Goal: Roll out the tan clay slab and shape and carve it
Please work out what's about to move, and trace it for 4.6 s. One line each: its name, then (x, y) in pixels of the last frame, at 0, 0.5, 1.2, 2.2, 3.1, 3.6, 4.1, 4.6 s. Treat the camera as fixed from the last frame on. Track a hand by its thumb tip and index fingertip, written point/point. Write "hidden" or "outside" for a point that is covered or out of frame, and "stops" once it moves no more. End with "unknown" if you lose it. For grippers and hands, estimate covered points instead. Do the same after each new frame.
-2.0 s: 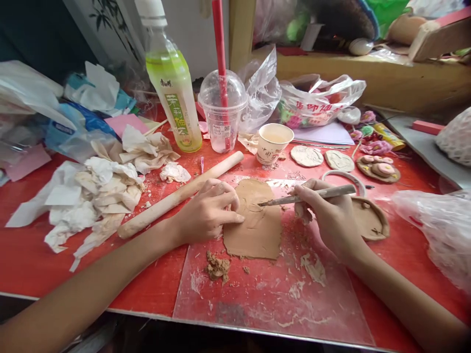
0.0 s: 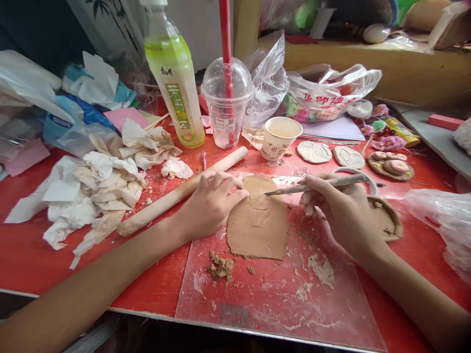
gray clay sculpting knife: (314, 186) (316, 187) (301, 198) (301, 221) (299, 261) (290, 232) (290, 220) (292, 218)
right hand: (307, 180)/(302, 192) (306, 180)/(298, 188) (293, 197)/(283, 198) (290, 217)/(285, 221) (287, 249)/(277, 256) (283, 230)/(271, 225) (285, 219)/(273, 213) (286, 219)/(273, 212)

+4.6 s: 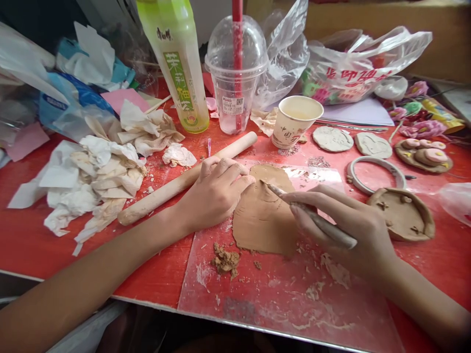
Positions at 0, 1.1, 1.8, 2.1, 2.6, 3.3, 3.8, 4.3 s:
gray clay sculpting knife: (308, 212) (305, 214) (298, 223) (316, 245) (300, 260) (313, 227) (310, 249) (308, 259)
left hand: (242, 189)/(251, 183) (237, 187)/(249, 182) (235, 186)/(247, 180) stops
right hand: (300, 213)/(286, 204) (298, 218)/(284, 209) (292, 223)/(276, 212) (294, 235)/(277, 227) (284, 244)/(266, 238) (295, 222)/(280, 211) (291, 237)/(272, 225) (295, 247)/(274, 237)

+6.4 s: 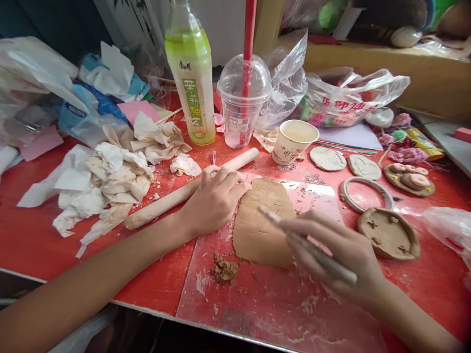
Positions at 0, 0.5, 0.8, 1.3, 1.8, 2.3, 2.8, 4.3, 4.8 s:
gray clay sculpting knife: (305, 243) (299, 267) (293, 228) (297, 230) (297, 240) (293, 246) (302, 231) (328, 277) (292, 297)
right hand: (295, 241)/(278, 231) (289, 258)/(268, 249) (292, 232)/(276, 220) (295, 232)/(278, 222) (294, 240)/(277, 232) (292, 245)/(275, 238) (296, 231)/(283, 222) (297, 258)/(284, 257) (289, 293)/(273, 298)

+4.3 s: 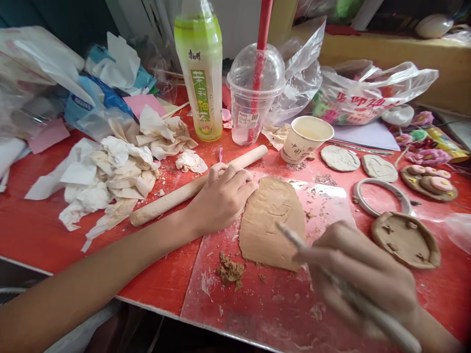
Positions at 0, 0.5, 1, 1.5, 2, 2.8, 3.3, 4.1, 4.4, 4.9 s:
gray clay sculpting knife: (342, 284) (304, 305) (300, 305) (302, 297) (306, 268) (330, 278) (328, 263) (338, 211) (340, 210) (353, 229)
left hand: (243, 194)/(253, 190) (244, 194)/(254, 189) (244, 195)/(254, 190) (243, 195)/(254, 190) (244, 195)/(254, 190) (243, 195)/(254, 190) (243, 195)/(254, 190) (252, 199)/(262, 187) (256, 210)/(269, 199) (252, 197)/(260, 187)
right hand: (308, 262)/(293, 261) (300, 300)/(282, 304) (297, 301)/(275, 300) (294, 286)/(273, 284) (296, 262)/(284, 263) (309, 262)/(289, 255) (305, 253)/(287, 245) (336, 203)/(334, 217) (341, 201)/(343, 220) (328, 219)/(317, 213)

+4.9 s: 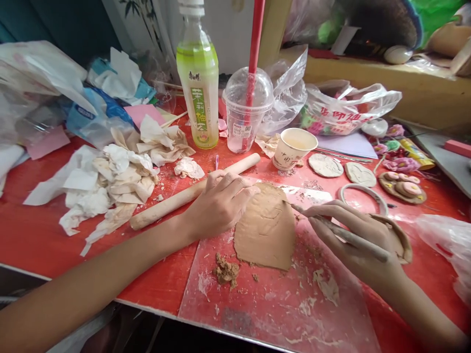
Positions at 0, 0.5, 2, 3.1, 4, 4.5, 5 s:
gray clay sculpting knife: (335, 228) (335, 290) (342, 276) (334, 257) (336, 269) (327, 251) (317, 244)
right hand: (314, 220)/(305, 215) (307, 264)/(287, 261) (314, 252)/(299, 243) (310, 246)/(297, 233) (310, 251)/(293, 237) (308, 245)/(290, 230) (303, 246)/(284, 229)

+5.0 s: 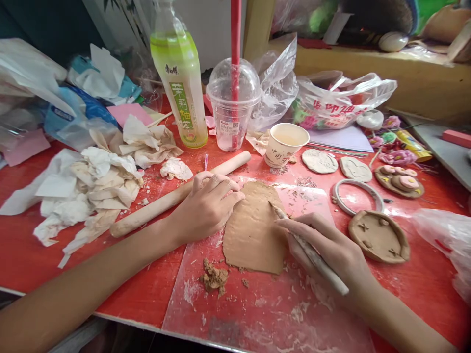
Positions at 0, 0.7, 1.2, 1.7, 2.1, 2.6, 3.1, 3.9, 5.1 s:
gray clay sculpting knife: (308, 247) (294, 307) (276, 311) (298, 295) (296, 293) (304, 265) (309, 230) (296, 251) (275, 230)
left hand: (235, 204)/(242, 199) (236, 204)/(242, 198) (236, 203)/(241, 197) (236, 204)/(241, 197) (235, 204)/(242, 197) (234, 204)/(242, 197) (236, 204)/(242, 197) (231, 199)/(236, 194) (225, 195)/(231, 190)
right hand: (293, 249)/(274, 232) (277, 278)/(255, 264) (281, 286)/(265, 287) (288, 267)/(275, 272) (285, 261)/(271, 262) (286, 244)/(279, 244) (292, 227)/(286, 223) (281, 235)/(274, 231) (268, 229)/(263, 228)

